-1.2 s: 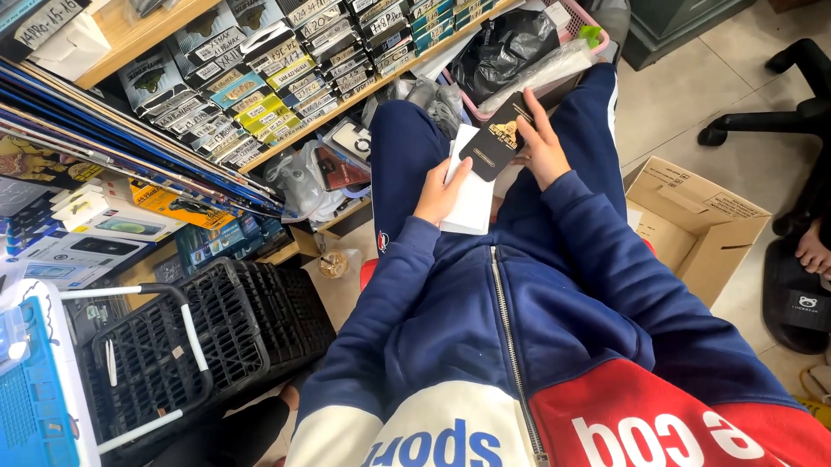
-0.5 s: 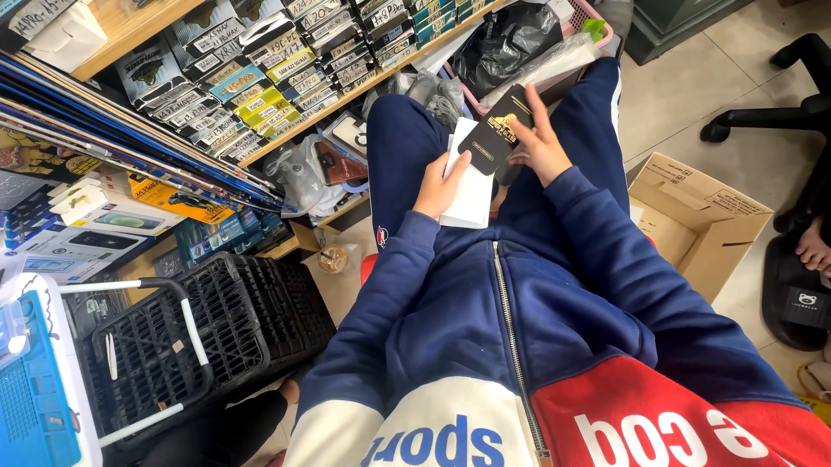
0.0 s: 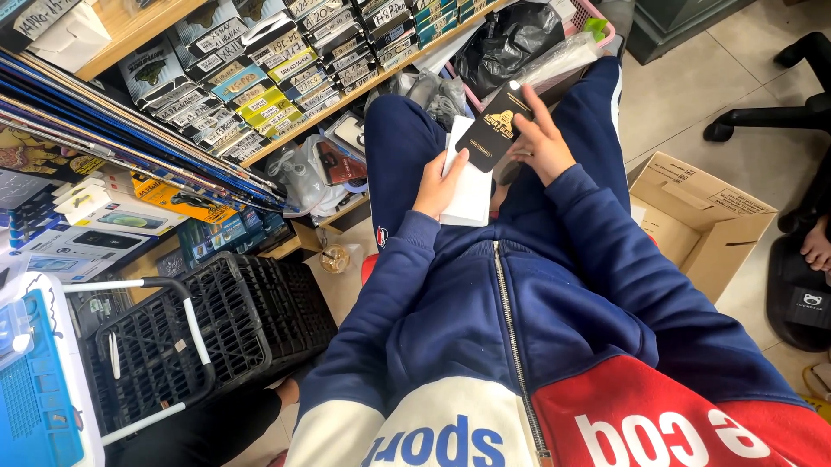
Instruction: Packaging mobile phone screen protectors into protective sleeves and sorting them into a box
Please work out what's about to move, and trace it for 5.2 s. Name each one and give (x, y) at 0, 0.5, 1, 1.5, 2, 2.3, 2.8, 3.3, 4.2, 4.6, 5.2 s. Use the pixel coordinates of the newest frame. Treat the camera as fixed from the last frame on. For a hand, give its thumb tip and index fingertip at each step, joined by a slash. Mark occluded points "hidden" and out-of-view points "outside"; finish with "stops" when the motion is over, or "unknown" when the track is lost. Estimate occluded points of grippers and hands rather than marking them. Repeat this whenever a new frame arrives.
black screen protector with gold logo: (495, 126) (484, 115) (481, 116) (490, 121) (495, 125) (500, 131) (501, 127) (496, 124) (491, 121) stops
right hand: (513, 120)/(521, 90) (485, 158)/(471, 150) (490, 148)/(480, 128) (508, 123)/(507, 103) (478, 162)/(465, 140) (515, 117)/(526, 83) (490, 143)/(485, 117) (476, 167)/(462, 145) (500, 130)/(495, 112) (487, 149)/(476, 131) (508, 123)/(502, 110)

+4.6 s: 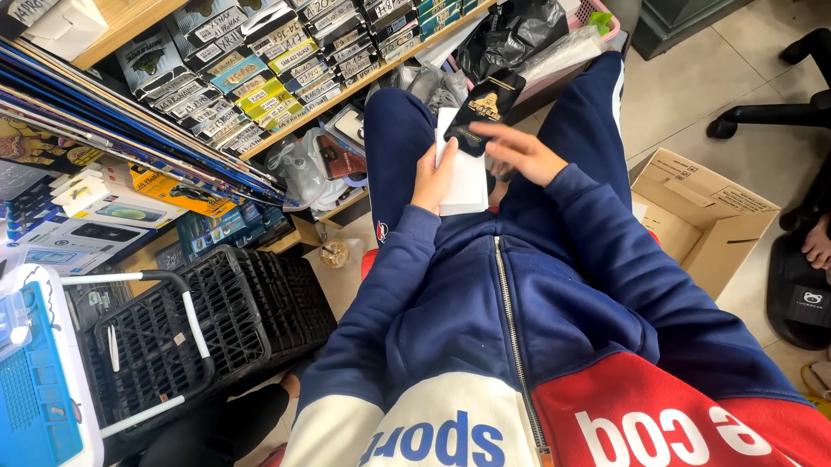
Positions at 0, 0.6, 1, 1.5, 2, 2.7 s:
black screen protector with gold logo: (484, 112) (491, 112) (499, 121) stops
left hand: (458, 136)/(463, 151) (463, 141)/(467, 156) (469, 144)/(471, 160) stops
right hand: (489, 143)/(478, 125) (511, 117)/(505, 104) (484, 152)/(472, 126) (507, 120)/(522, 82) (500, 123)/(504, 95) (504, 123)/(511, 91)

